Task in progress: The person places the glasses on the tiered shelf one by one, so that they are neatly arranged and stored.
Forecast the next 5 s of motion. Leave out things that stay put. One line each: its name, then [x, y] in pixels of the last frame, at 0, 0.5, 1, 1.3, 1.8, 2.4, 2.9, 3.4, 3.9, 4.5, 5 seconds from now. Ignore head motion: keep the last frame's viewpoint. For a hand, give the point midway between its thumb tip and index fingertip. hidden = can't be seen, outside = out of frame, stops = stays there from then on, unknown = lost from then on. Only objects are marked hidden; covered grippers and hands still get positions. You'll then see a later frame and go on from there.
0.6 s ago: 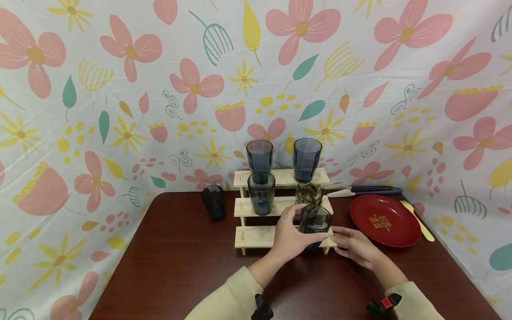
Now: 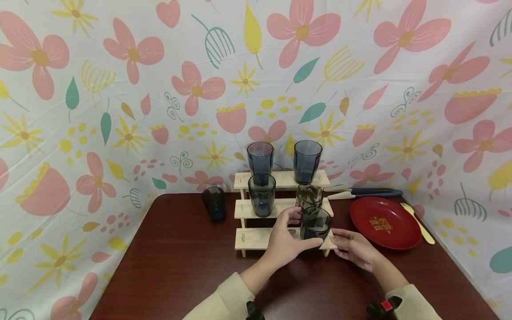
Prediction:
smoky gray drinking glass: [214, 204] [214, 204] [214, 204] [214, 204] [214, 202] [214, 201] [214, 203] [215, 207] [220, 211] [245, 221] [262, 226]
left hand: [319, 222] [282, 231] [236, 214] [225, 201] [222, 198] [224, 200] [224, 202] [225, 205] [230, 209] [255, 219] [273, 224]

